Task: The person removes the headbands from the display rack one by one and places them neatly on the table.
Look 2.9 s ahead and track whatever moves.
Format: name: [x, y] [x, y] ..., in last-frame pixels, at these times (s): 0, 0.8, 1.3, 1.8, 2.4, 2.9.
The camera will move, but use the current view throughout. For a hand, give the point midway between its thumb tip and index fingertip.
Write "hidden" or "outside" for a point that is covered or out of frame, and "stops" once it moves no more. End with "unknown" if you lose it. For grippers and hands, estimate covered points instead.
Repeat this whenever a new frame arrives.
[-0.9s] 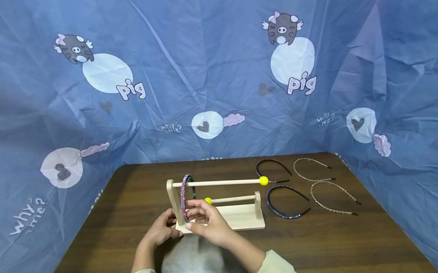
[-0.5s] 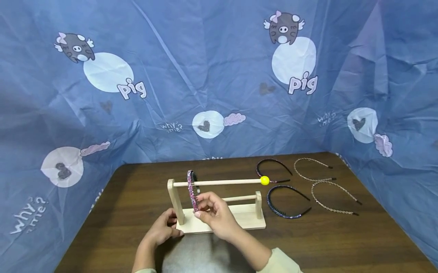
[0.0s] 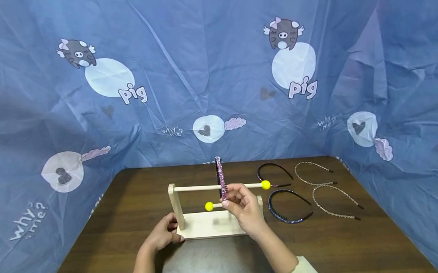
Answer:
pink glitter headband: [221, 178] [281, 172] [309, 186] [312, 208] [316, 232] [312, 235]
right hand: [222, 193] [278, 190] [309, 205] [316, 227] [324, 246] [318, 245]

